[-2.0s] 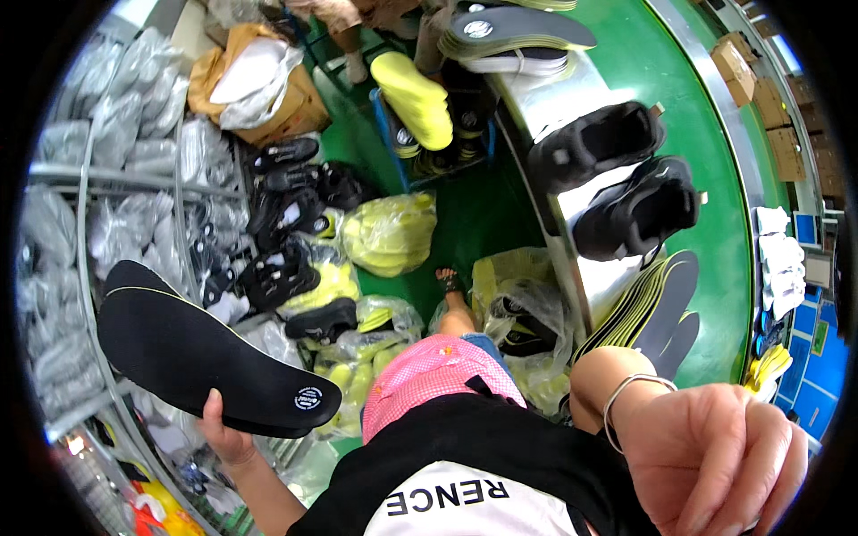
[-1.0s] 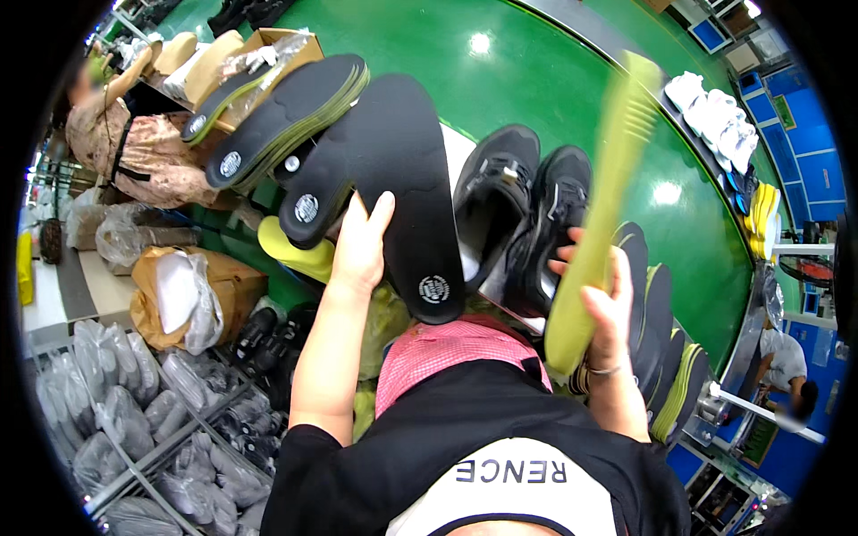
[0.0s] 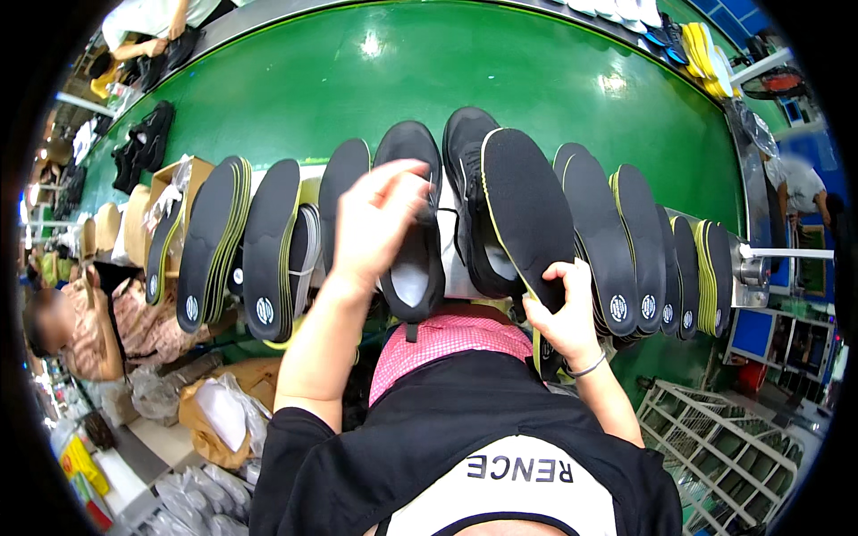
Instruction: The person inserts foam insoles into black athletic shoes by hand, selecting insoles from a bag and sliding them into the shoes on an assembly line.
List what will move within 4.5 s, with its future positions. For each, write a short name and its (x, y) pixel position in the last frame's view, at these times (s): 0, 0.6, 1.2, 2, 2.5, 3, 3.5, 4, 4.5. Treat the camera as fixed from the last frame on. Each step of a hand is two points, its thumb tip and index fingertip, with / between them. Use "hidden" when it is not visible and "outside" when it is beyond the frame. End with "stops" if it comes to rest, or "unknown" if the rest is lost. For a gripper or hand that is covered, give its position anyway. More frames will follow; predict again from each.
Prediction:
black insole with yellow underside: (527, 221) (537, 239) (550, 245) (584, 328) (533, 291) (529, 272) hidden hidden hidden
black athletic shoe: (476, 201) (482, 188) (485, 183) (497, 211) (505, 218) (504, 227) (504, 226) (500, 227) (506, 203)
left hand: (419, 182)/(421, 169) (489, 193)/(503, 195) (501, 194)/(516, 202) (512, 178)/(509, 170) (517, 197)/(514, 196) (517, 197)/(515, 192) (517, 198)/(514, 191) (516, 195)/(514, 187) (529, 214)/(523, 200)
right hand: (528, 303)/(549, 275) (509, 314)/(536, 290) (523, 319)/(551, 295) (575, 366)/(581, 335) (509, 262)/(523, 259) (530, 310)/(551, 309) (522, 285)/(529, 282) (512, 266)/(514, 263) (508, 232)/(507, 220)

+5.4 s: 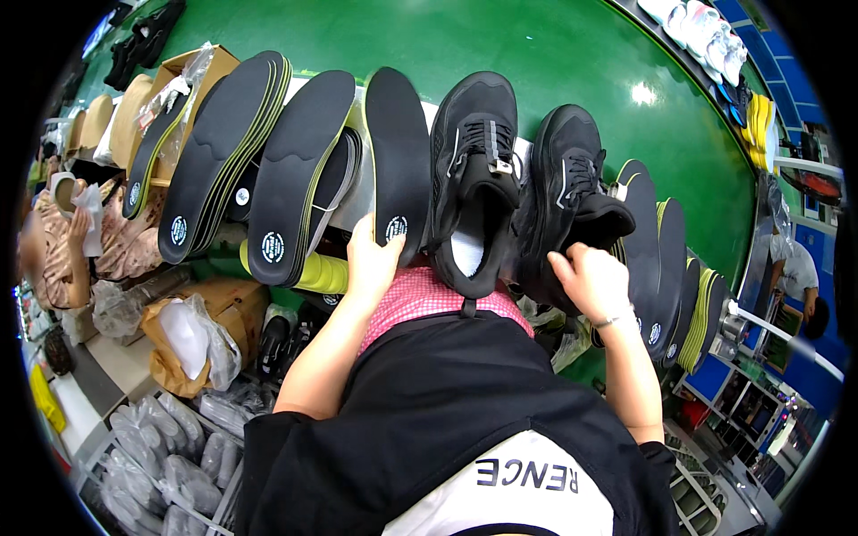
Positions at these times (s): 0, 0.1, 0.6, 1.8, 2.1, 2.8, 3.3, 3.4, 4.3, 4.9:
black insole with yellow underside: (397, 161) (363, 144) (464, 163) (508, 231) (504, 227) (501, 230) hidden hidden hidden (500, 245)
black athletic shoe: (570, 201) (573, 181) stops
left hand: (403, 239)/(380, 205) (413, 244)/(390, 214) (501, 308)/(518, 270) (491, 131)/(489, 125) (494, 145)/(497, 139) (496, 148)/(502, 139) (480, 172)/(497, 142) (479, 169)/(496, 141) (490, 160)/(495, 147) (489, 154)/(491, 140)
right hand: (552, 256)/(570, 256) (536, 259)/(550, 240) (496, 263)/(526, 183) (535, 274)/(541, 266) (490, 234)/(498, 229) (506, 262)/(519, 265) (492, 255)/(501, 251) (498, 254)/(504, 251) (435, 183)/(431, 173) (494, 298)/(492, 251)

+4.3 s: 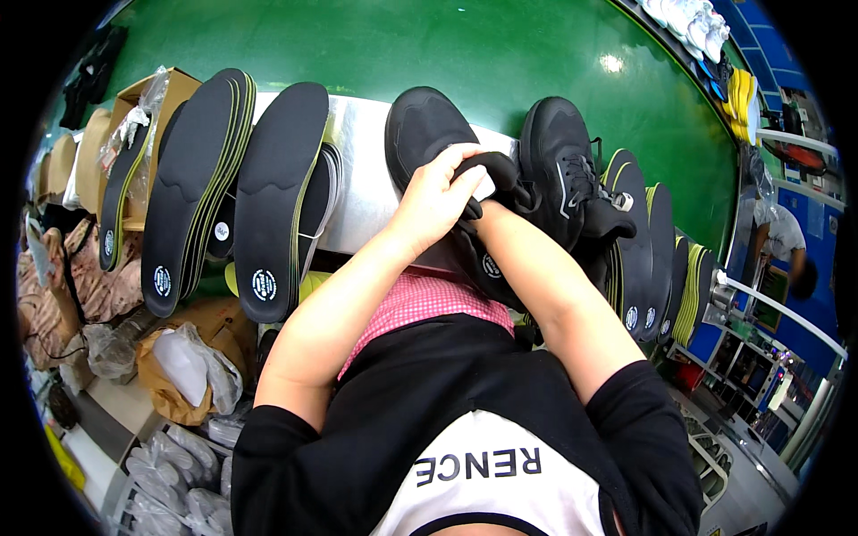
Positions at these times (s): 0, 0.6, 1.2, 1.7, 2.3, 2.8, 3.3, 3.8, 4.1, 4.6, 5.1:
black athletic shoe: (570, 181) (570, 181) (539, 120) (384, 4) stops
black athletic shoe: (456, 181) (457, 185) (449, 127) (319, 6) stops
black athletic shoe: hidden hidden hidden hidden hidden (372, 414) (372, 414) (372, 414) (371, 405) (392, 416) (433, 346)
black athletic shoe: hidden hidden hidden hidden hidden (349, 403) (349, 403) (349, 403) (346, 401) (350, 415) (396, 330)
black athletic shoe: hidden hidden hidden hidden hidden (412, 397) (412, 397) (412, 397) (414, 393) (401, 441) (350, 403)
left hand: (482, 173)/(485, 156) (479, 165)/(480, 147) (440, 137)/(412, 86) (415, 219)/(417, 199) (607, 511)/(649, 484) (412, 400)/(415, 398) (454, 394)/(459, 390) (415, 379)/(424, 378) (424, 378)/(433, 373) (422, 411)/(421, 412) (365, 386)/(366, 389)
right hand: (421, 192)/(414, 180) (494, 305)/(487, 258) (505, 161)/(522, 157) (447, 170)/(452, 149) (491, 227)/(501, 208) (516, 214)/(524, 196) (452, 290)/(443, 271) (380, 383)/(366, 387) (365, 382)/(349, 385) (382, 378)/(367, 388) (451, 325)/(442, 323)

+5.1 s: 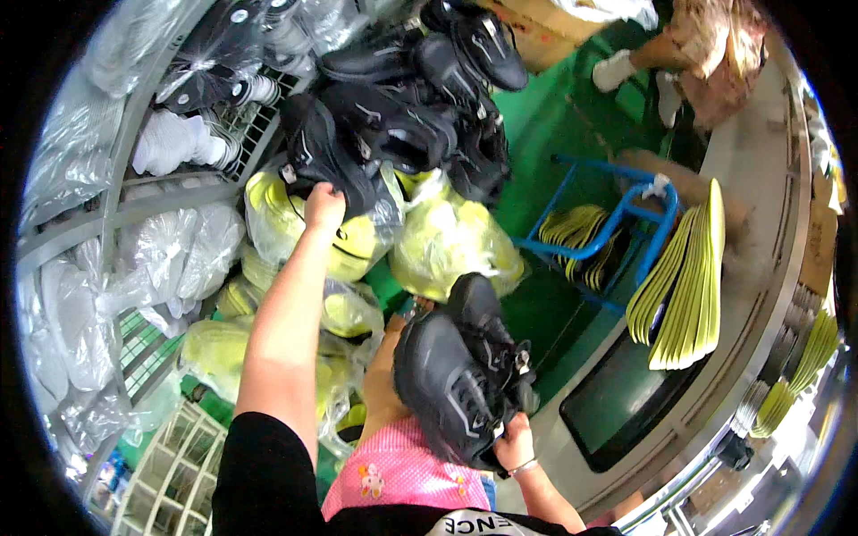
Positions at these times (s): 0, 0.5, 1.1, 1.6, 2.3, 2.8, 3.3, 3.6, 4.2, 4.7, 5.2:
black athletic shoe: (445, 389) (486, 416) (652, 510) (658, 487) (656, 502) (653, 494) stops
black athletic shoe: (493, 342) (555, 399) outside outside outside outside outside outside (640, 530) outside outside
black athletic shoe: (322, 154) (352, 177) stops
right hand: (491, 432)/(494, 419) (513, 494)/(519, 483) outside outside/(620, 535) (668, 525)/(675, 526) (668, 516)/(667, 510) outside/(670, 533) outside outside/(634, 530) outside/(628, 533) outside

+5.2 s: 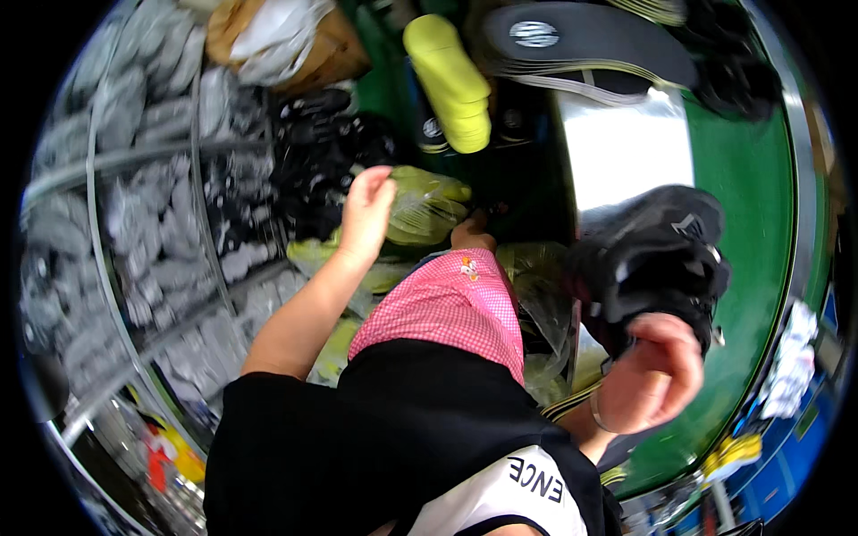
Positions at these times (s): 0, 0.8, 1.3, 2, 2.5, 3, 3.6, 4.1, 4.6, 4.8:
clear plastic bag of yellow insoles: (422, 205) (422, 205) (407, 215) (407, 217) (410, 214) (417, 209) (413, 216) (410, 220) stops
left hand: (391, 183)/(387, 172) (411, 261)/(410, 262) (410, 214)/(394, 207) (408, 241)/(399, 229) (393, 208)/(385, 197) (431, 208)/(425, 204) (427, 212)/(424, 209) (432, 213)/(430, 213) (429, 214)/(422, 213) (435, 223)/(426, 220)
right hand: (651, 375)/(672, 338) (459, 243)/(461, 238) (437, 223)/(438, 210) (425, 235)/(424, 233) (425, 209)/(428, 202) (425, 205)/(422, 203) (428, 201)/(430, 198) (436, 224)/(434, 222) (436, 213)/(436, 212) (439, 226)/(439, 224)

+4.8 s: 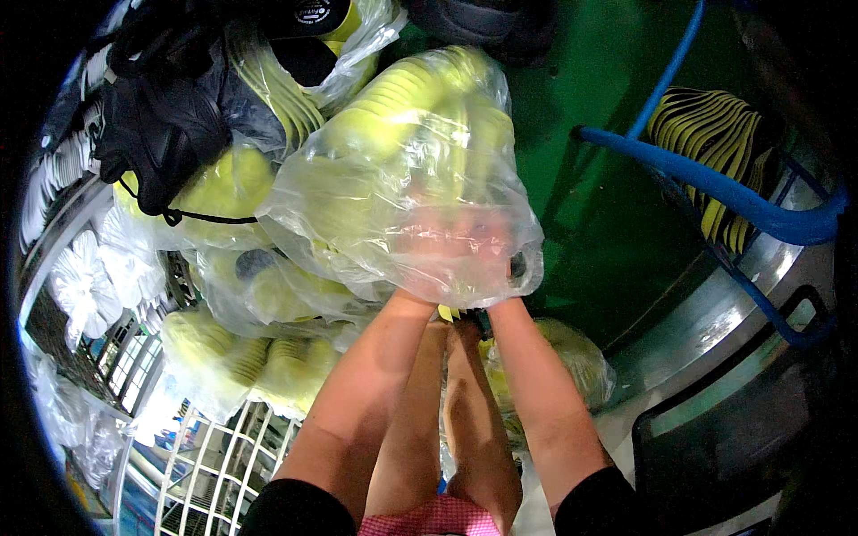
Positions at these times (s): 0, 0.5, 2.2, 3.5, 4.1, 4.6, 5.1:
clear plastic bag of yellow insoles: (405, 174) (408, 169) (412, 167) (409, 179) (407, 187) (417, 165) outside
pair of black and yellow insoles: hidden hidden hidden (498, 207) (513, 251) (516, 382) outside
left hand: (470, 233)/(454, 211) (460, 220)/(436, 190) (469, 217)/(457, 194) (472, 223)/(466, 193) (480, 201)/(437, 159) (489, 190)/(463, 161) outside
right hand: (465, 223)/(467, 211) (470, 166)/(502, 142) (481, 138)/(480, 124) (474, 268)/(492, 213) (501, 309)/(509, 289) (507, 475)/(518, 458) outside

